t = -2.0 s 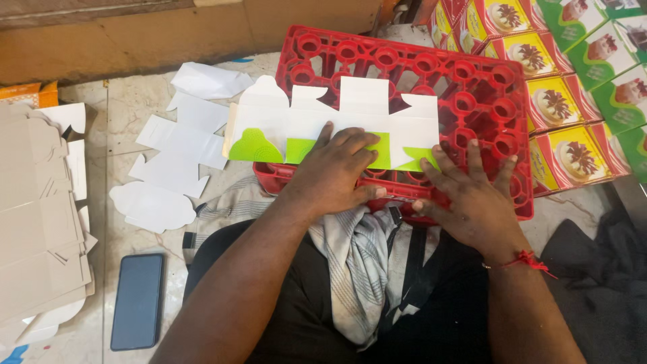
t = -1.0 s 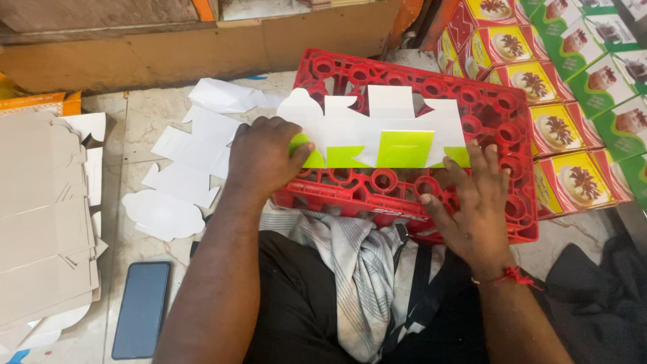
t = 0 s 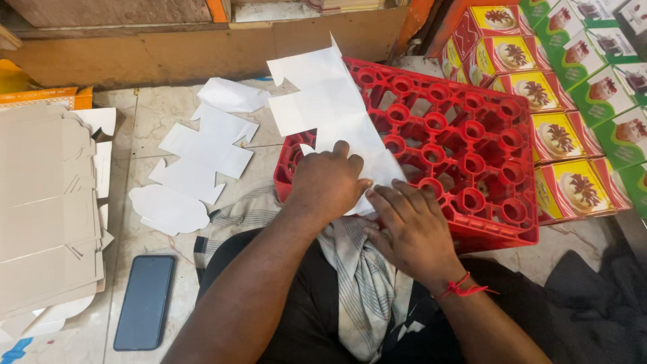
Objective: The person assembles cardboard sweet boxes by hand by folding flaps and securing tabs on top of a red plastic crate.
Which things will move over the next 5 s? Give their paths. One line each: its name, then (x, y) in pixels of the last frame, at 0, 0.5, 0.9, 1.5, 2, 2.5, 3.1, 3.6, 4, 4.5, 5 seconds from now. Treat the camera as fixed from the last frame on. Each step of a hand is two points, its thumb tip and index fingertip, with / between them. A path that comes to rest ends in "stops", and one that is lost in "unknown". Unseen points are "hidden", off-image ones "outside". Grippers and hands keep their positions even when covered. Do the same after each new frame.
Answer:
green and white cardboard sweet box: (339, 126) (339, 129) (321, 136) (316, 128) (320, 130) (325, 133) (325, 135) (332, 141) (336, 140) (354, 144) (383, 145)
left hand: (370, 187)/(351, 173) (364, 204)/(371, 191) (392, 171)/(381, 157) (373, 165)/(372, 149) (365, 169)/(361, 143) (353, 204)/(354, 168) (357, 167)/(354, 143) (346, 167)/(336, 137) (340, 171)/(337, 141) (356, 178)/(350, 151) (350, 185)/(351, 180)
right hand: (369, 231)/(372, 198) (403, 208)/(408, 178) (414, 181)/(416, 174) (381, 211)/(394, 172) (357, 218)/(382, 163) (362, 216)/(380, 161) (361, 215)/(376, 161) (363, 209)/(371, 168) (362, 212)/(375, 169) (362, 217)/(367, 164) (381, 216)/(398, 163)

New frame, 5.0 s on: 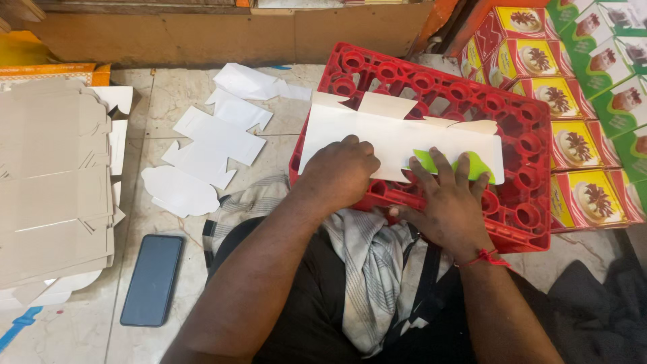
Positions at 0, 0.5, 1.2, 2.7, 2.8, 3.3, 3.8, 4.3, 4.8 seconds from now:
green and white cardboard sweet box: (402, 142) (406, 143) (408, 145) (440, 156) (441, 156) (442, 161) (441, 164) (511, 154) (465, 150)
left hand: (366, 180)/(367, 174) (375, 156)/(371, 121) (359, 165)/(358, 147) (367, 162)/(356, 132) (363, 163)/(357, 130) (357, 161)/(348, 135) (383, 149)/(372, 129) (485, 188)/(492, 98) (441, 164)/(466, 121)
right hand: (394, 212)/(415, 160) (382, 208)/(404, 157) (380, 204)/(391, 164) (363, 212)/(372, 166) (365, 209)/(377, 166) (389, 220)/(410, 173) (517, 185)/(532, 183) (635, 73)/outside (471, 166)/(506, 110)

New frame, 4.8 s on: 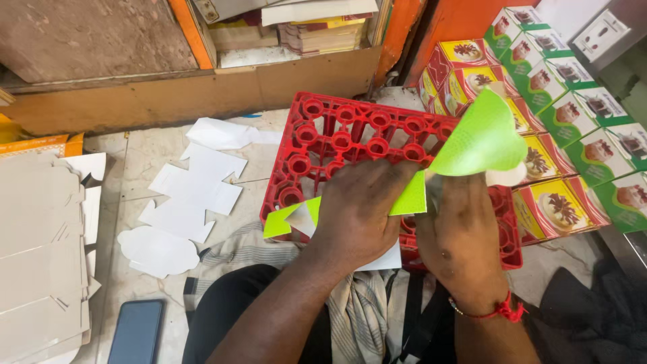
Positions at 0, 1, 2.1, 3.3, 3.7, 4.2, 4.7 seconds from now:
green and white cardboard sweet box: (414, 187) (407, 190) (424, 163) (389, 165) (400, 173) (386, 171) (386, 172)
left hand: (396, 202)/(409, 162) (372, 202)/(391, 164) (366, 171)/(372, 160) (336, 147)/(292, 112) (359, 161)/(330, 119) (400, 212)/(407, 173) (406, 211)/(402, 186)
right hand: (424, 200)/(441, 150) (417, 213)/(440, 167) (431, 190)/(429, 187) (404, 214)/(390, 193) (448, 177)/(433, 166) (430, 184)/(434, 178) (439, 189)/(439, 183)

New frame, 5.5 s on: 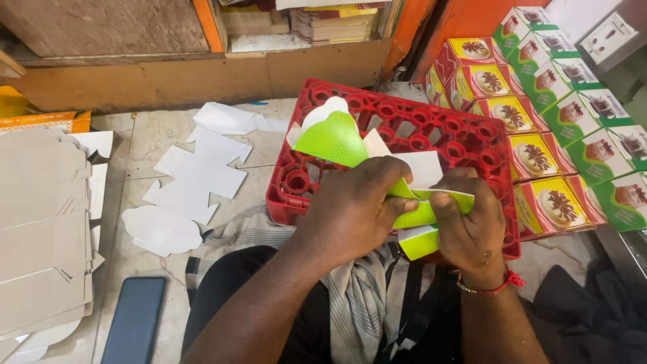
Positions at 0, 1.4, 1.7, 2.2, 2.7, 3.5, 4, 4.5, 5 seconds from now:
green and white cardboard sweet box: (394, 170) (393, 190) (394, 203) (397, 201) (395, 217) (392, 243) (387, 243) (399, 249) (400, 250)
left hand: (414, 206)/(404, 179) (406, 198)/(391, 151) (381, 174)/(371, 166) (373, 153)/(364, 148) (394, 168)/(395, 159) (392, 217)/(403, 205) (392, 195)/(390, 188) (401, 206)/(401, 199) (407, 199)/(393, 195)
right hand: (436, 192)/(444, 189) (447, 171)/(465, 146) (456, 176)/(461, 165) (446, 174)/(453, 163) (419, 195)/(423, 190) (418, 210)/(435, 200) (416, 208)/(422, 191) (432, 206)/(439, 197) (427, 213)/(429, 196)

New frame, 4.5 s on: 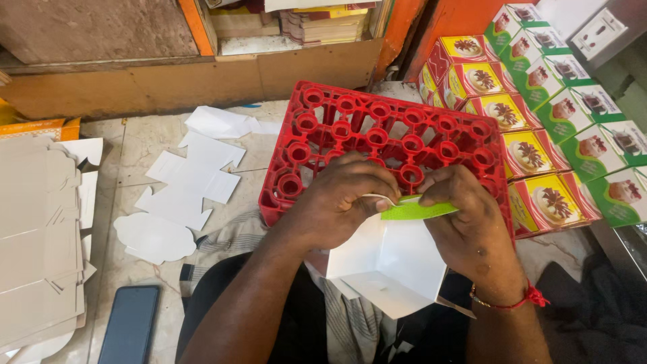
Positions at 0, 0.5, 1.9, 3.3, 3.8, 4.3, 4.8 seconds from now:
green and white cardboard sweet box: (389, 251) (391, 251) (395, 207) (421, 121) (442, 118) (441, 119) (442, 124)
left hand: (391, 207)/(391, 200) (396, 200)/(382, 196) (398, 188)/(388, 170) (406, 188)/(403, 154) (403, 188)/(402, 148) (406, 186)/(405, 160) (391, 208)/(394, 157)
right hand: (422, 207)/(428, 198) (417, 214)/(419, 196) (421, 181)/(423, 169) (408, 181)/(422, 148) (424, 173)/(431, 141) (423, 175)/(427, 143) (481, 156)/(461, 135)

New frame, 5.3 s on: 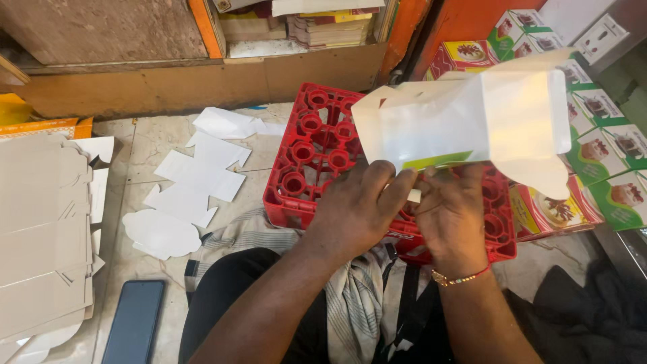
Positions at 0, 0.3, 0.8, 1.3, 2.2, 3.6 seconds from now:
green and white cardboard sweet box: (455, 126) (455, 139) (464, 143) (452, 144) (452, 124) (369, 131)
left hand: (394, 197)/(403, 175) (392, 203)/(394, 191) (399, 206)/(396, 199) (389, 189)/(390, 176) (415, 199)/(398, 160) (358, 160)/(343, 132)
right hand: (432, 173)/(446, 142) (424, 178)/(439, 145) (425, 182)/(434, 150) (422, 188)/(424, 172) (436, 166)/(452, 146) (404, 193)/(408, 189)

